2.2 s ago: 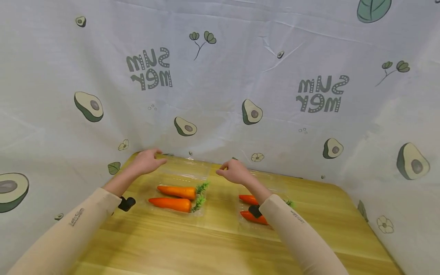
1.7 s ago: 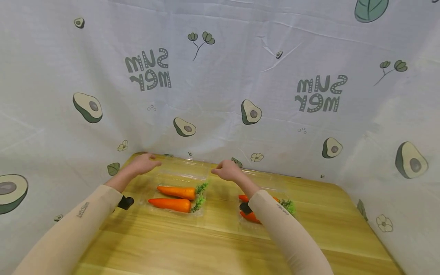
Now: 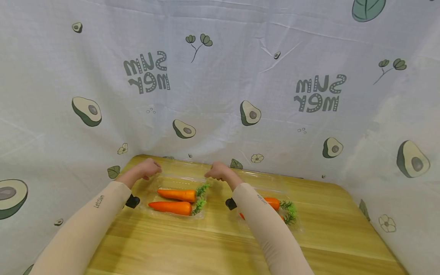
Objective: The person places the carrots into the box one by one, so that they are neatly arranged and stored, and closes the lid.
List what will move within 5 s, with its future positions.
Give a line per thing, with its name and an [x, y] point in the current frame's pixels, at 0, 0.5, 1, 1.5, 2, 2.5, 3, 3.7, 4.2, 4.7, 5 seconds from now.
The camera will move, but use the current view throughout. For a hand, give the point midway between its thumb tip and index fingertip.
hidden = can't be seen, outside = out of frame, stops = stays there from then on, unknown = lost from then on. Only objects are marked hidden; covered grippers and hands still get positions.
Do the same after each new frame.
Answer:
clear plastic clamshell box: [181, 186] [181, 185] [181, 181] [181, 179] [180, 179] [180, 181] [179, 184] [176, 189] [176, 193] stops
left hand: [168, 171] [168, 167] [167, 165] [166, 158] [164, 156] [161, 154] [155, 158] [146, 169] [148, 180] [149, 191] [150, 196]
right hand: [216, 177] [217, 176] [219, 172] [218, 170] [215, 168] [215, 170] [214, 176] [213, 186] [212, 192] [212, 196] [213, 199]

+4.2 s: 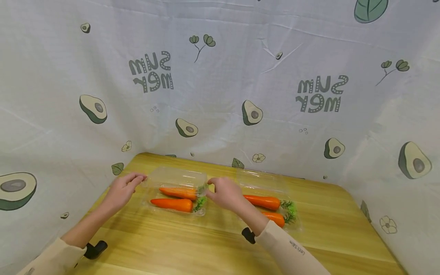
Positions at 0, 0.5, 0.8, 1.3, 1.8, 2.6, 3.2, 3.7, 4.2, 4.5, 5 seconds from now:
left hand: [151, 177] [152, 188] [153, 193] [151, 199] [152, 207] [152, 207] [154, 207] [150, 199] [164, 184] [183, 186] [215, 183]
right hand: [213, 190] [213, 194] [213, 196] [214, 196] [213, 210] [206, 215] [205, 216] [206, 215] [215, 211] [221, 207] [237, 199]

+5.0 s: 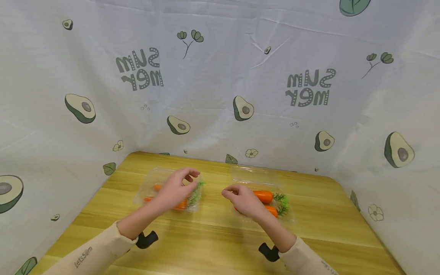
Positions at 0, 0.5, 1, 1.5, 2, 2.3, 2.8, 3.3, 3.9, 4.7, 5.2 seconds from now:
left hand: [207, 179] [227, 179] [238, 171] [243, 169] [246, 167] [247, 168] [242, 171] [239, 170] stops
right hand: [229, 194] [243, 186] [256, 181] [264, 177] [271, 175] [275, 175] [281, 174] [284, 175] [287, 181] stops

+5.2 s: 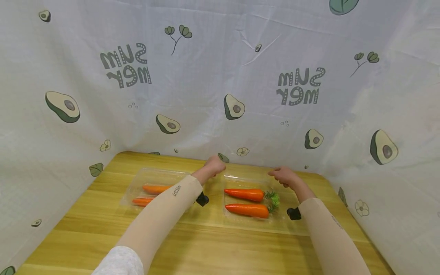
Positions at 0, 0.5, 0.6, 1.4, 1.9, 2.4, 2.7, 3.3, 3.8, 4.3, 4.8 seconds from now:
clear plastic clamshell box: [250, 186] [250, 180] [250, 180] [250, 181] [250, 182] [251, 185] [251, 189] [251, 194] stops
left hand: [229, 169] [227, 164] [226, 164] [234, 160] [235, 159] [234, 162] [235, 167] [236, 178] [235, 187] [233, 191] [233, 200]
right hand: [278, 176] [281, 172] [282, 172] [285, 174] [286, 175] [287, 176] [287, 179] [288, 185] [288, 188] [287, 190] [287, 193]

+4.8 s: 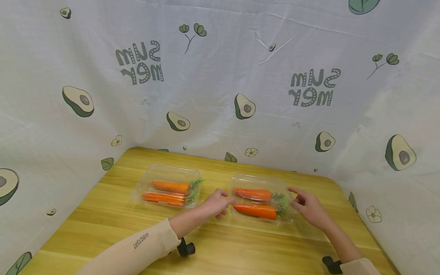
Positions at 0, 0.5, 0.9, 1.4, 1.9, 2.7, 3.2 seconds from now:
left hand: [242, 200] [242, 213] [243, 215] [245, 216] stops
right hand: [297, 195] [299, 197] [302, 203] [301, 210] [300, 218] [298, 223] unknown

